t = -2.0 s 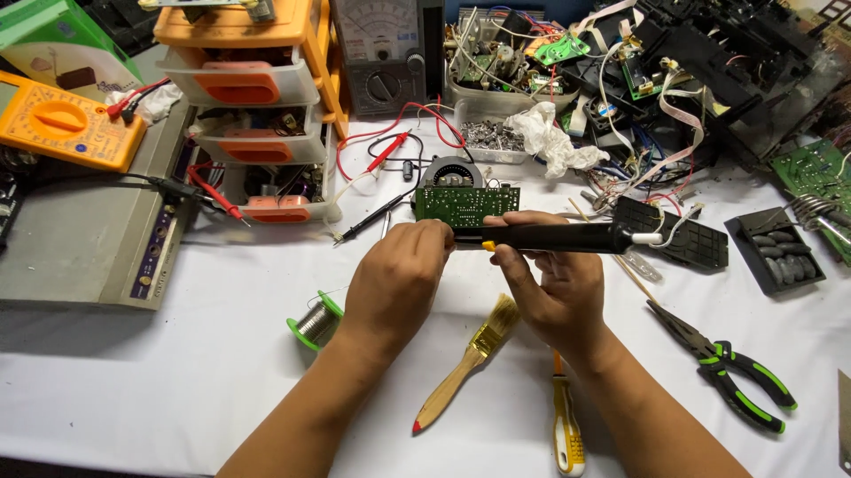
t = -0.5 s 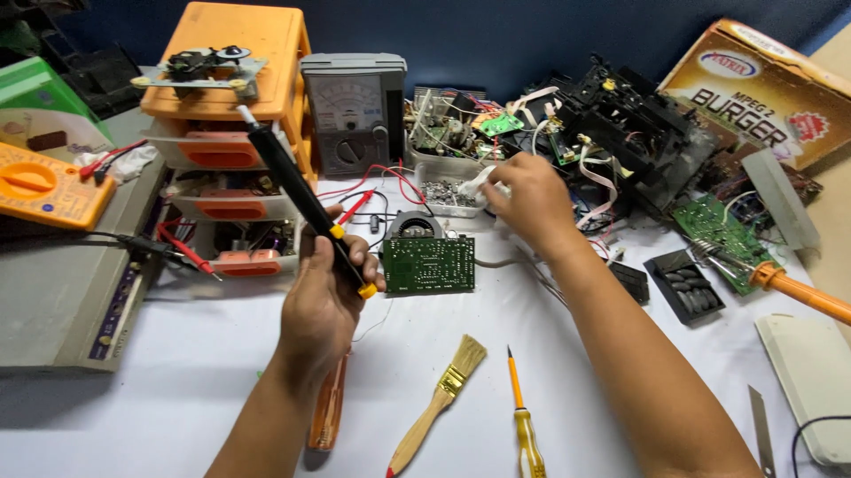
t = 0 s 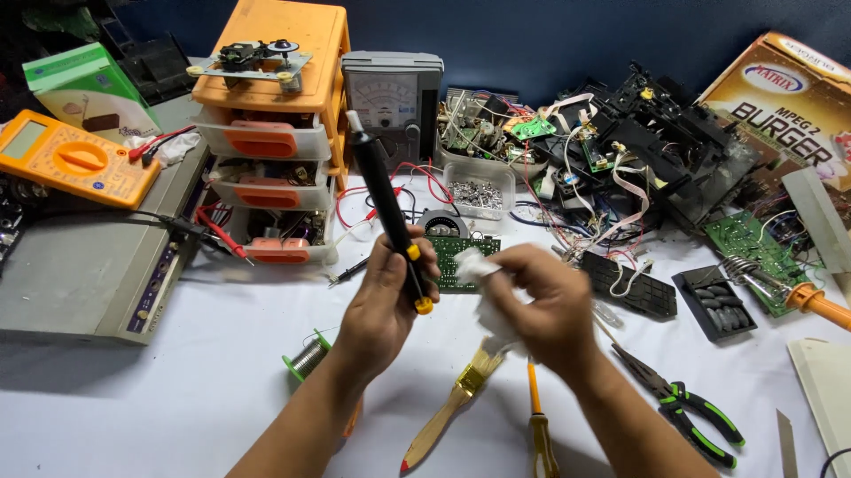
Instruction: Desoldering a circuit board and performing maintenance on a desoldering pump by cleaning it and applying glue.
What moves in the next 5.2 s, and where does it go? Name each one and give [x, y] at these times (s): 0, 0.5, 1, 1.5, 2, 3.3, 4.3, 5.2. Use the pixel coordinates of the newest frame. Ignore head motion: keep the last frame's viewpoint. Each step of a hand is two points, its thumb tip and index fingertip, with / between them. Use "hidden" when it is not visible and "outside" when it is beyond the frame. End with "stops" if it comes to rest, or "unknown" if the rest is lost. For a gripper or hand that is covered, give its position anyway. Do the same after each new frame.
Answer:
black desoldering pump with yellow plunger: [388, 210] [419, 224] [425, 226] [438, 224] [467, 245] [482, 255] [432, 226] [433, 229]
crumpled white tissue: [487, 295] [455, 325] [467, 342] [436, 321] hidden [477, 389] [454, 362] [461, 362]
left hand: [393, 257]/[419, 232] [423, 272]/[446, 254] [424, 272]/[447, 254] [432, 272]/[456, 261] [451, 285]/[470, 284] [462, 294]/[479, 292] [434, 278]/[454, 256] [432, 277]/[457, 266]
right hand: [485, 274]/[481, 263] [440, 326]/[441, 304] [465, 329]/[464, 318] [444, 334]/[434, 320] [437, 340]/[438, 343] [450, 351]/[448, 351] [445, 336]/[446, 311] [450, 337]/[457, 322]

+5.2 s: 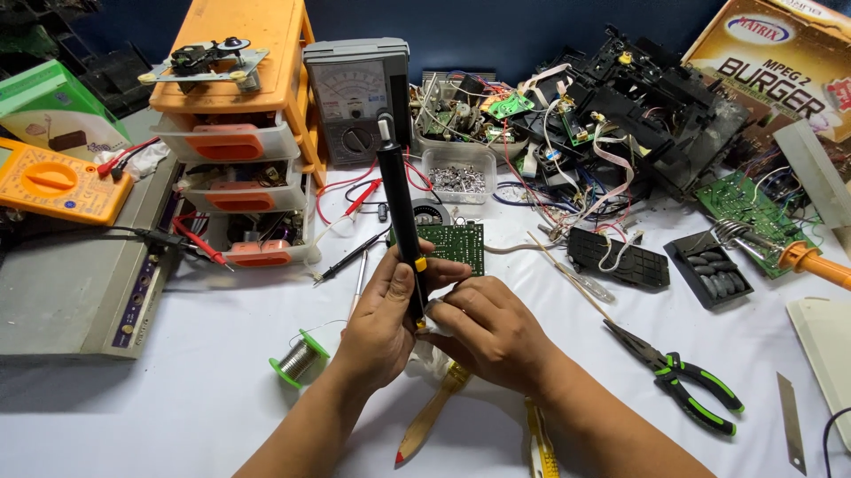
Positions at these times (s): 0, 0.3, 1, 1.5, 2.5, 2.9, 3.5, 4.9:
black desoldering pump with yellow plunger: [402, 219] [416, 226] [417, 228] [385, 217] [398, 250] [268, 185] [332, 287] [401, 415]
crumpled white tissue: [432, 353] [433, 356] [432, 352] [444, 336] [457, 349] [551, 148] [489, 114] [489, 114]
left hand: [404, 269]/[430, 255] [412, 272]/[438, 258] [414, 272]/[439, 259] [388, 257]/[415, 241] [407, 296]/[432, 268] [296, 235]/[324, 208] [411, 295]/[396, 267] [473, 415]/[458, 373]
right hand: [426, 327]/[432, 312] [420, 341]/[430, 316] [423, 341]/[432, 327] [451, 302]/[453, 287] [450, 299]/[438, 284] [560, 104]/[551, 87] [459, 263]/[439, 245] [506, 399]/[483, 376]

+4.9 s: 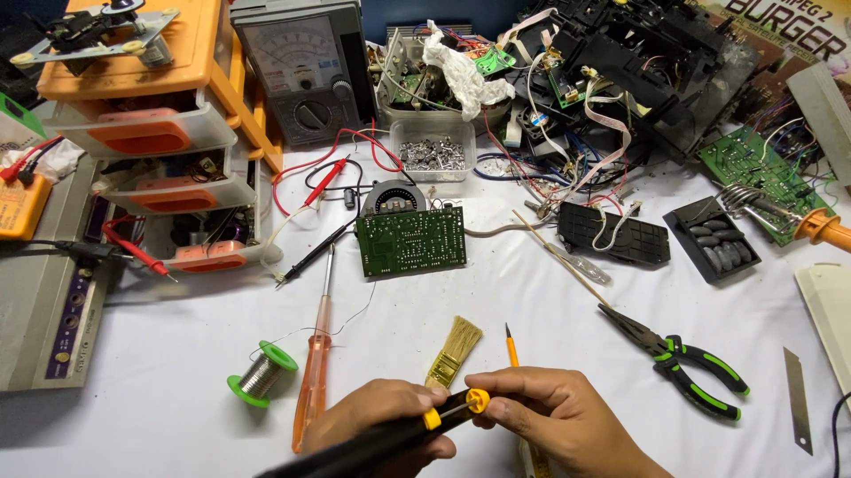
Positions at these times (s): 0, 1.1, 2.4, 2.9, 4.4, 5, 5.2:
black desoldering pump with yellow plunger: [372, 443] [465, 436] [197, 389] [226, 235] [369, 245] [364, 251] [365, 251]
left hand: [452, 445]/[431, 400] outside [297, 399]/[257, 354] [298, 291]/[247, 196] [398, 278]/[376, 216] [390, 278]/[382, 232] [393, 282]/[387, 235]
right hand: [492, 408]/[467, 382] [498, 418]/[477, 392] [551, 405]/[546, 406] [503, 441]/[512, 396] [433, 325]/[429, 306] stops

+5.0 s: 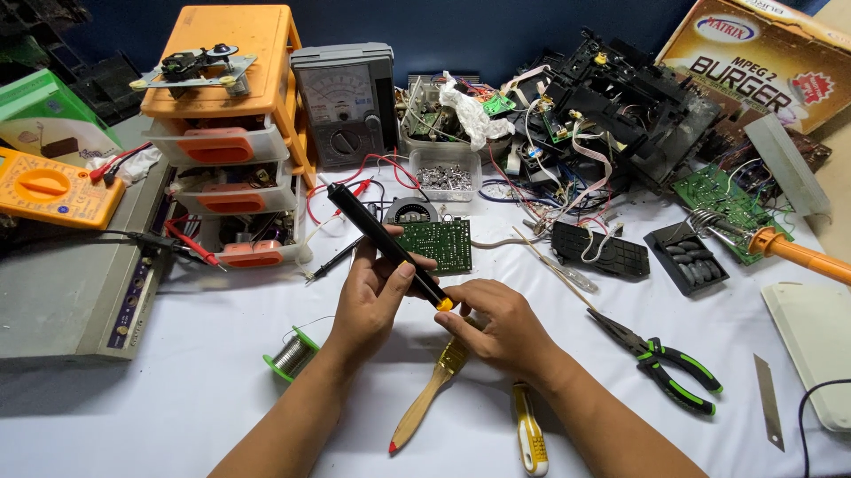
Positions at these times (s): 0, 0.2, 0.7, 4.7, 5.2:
black desoldering pump with yellow plunger: [388, 246] [390, 245] [390, 247] [292, 209] [343, 229]
left hand: [409, 267]/[403, 232] [412, 269]/[408, 233] [416, 274]/[409, 233] [303, 235]/[314, 203] [366, 264]/[365, 232]

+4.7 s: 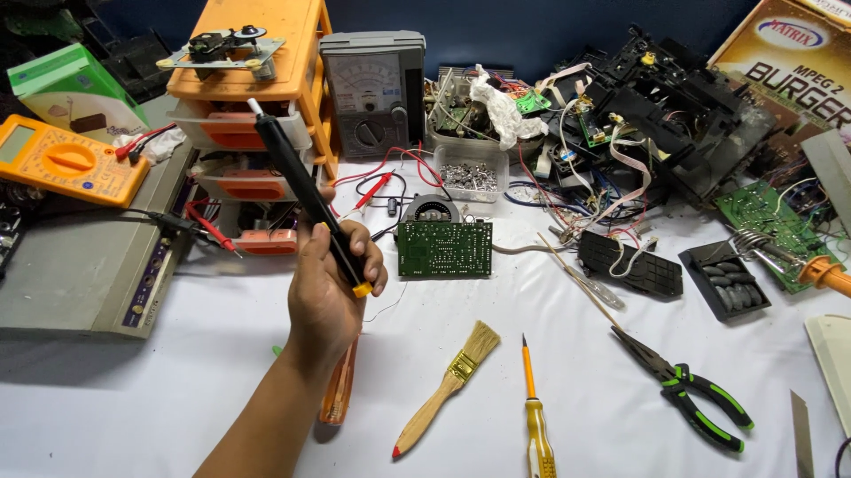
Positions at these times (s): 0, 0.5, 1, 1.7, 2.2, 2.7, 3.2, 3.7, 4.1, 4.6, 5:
black desoldering pump with yellow plunger: [311, 199] [361, 223] [383, 323] [414, 270] [448, 289] [446, 286] [466, 295] [464, 319] [464, 316] [485, 314] [485, 314]
small white glue bottle: hidden hidden hidden [501, 333] [487, 339] [493, 337] [560, 294] [600, 284] [568, 298] [527, 314] [539, 297]
small white bottle cap: hidden hidden hidden [485, 309] [461, 314] [466, 307] [561, 256] [601, 257] [563, 266] [499, 255] [368, 251]
left hand: [320, 226]/[333, 194] [382, 261]/[384, 228] [458, 347]/[421, 313] [453, 309]/[458, 281] [482, 326]/[483, 321] [484, 316]/[486, 314] [459, 316]/[457, 293] [451, 328]/[453, 321] [465, 331]/[470, 290] [513, 268]/[515, 274] [377, 258]/[375, 244]

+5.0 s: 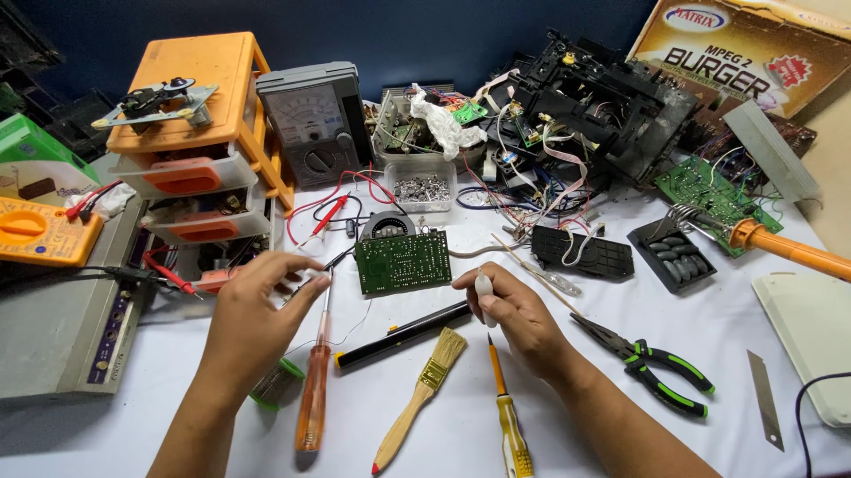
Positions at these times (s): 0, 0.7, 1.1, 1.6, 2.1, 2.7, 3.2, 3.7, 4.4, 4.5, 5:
black desoldering pump with yellow plunger: [410, 333] [419, 325] [422, 308] [335, 265] [308, 273] [347, 290] [352, 284] [339, 280] [320, 276] [316, 275] [302, 273]
small white glue bottle: [485, 296] [516, 277] [538, 265] [523, 242] [490, 257] [459, 300] [456, 309] [451, 318] [453, 317] [456, 316] [460, 311]
small white bottle cap: [323, 275] [306, 311] stops
left hand: [328, 281]/[324, 268] [412, 344]/[404, 314] [405, 329]/[409, 311] [333, 274]/[356, 235] [327, 301]/[318, 248] [381, 329]/[370, 290] [372, 324]/[370, 295] [364, 318]/[362, 289] [351, 313]/[350, 283] [350, 313]/[347, 282] [345, 307]/[337, 280]
right hand: [487, 299]/[454, 287] [522, 272]/[487, 238] [550, 269]/[521, 225] [535, 255]/[526, 216] [497, 260]/[482, 244] [463, 301]/[450, 289] [457, 314]/[449, 296] [448, 326]/[444, 306] [449, 325]/[449, 304] [450, 324]/[452, 302] [453, 318]/[457, 295]

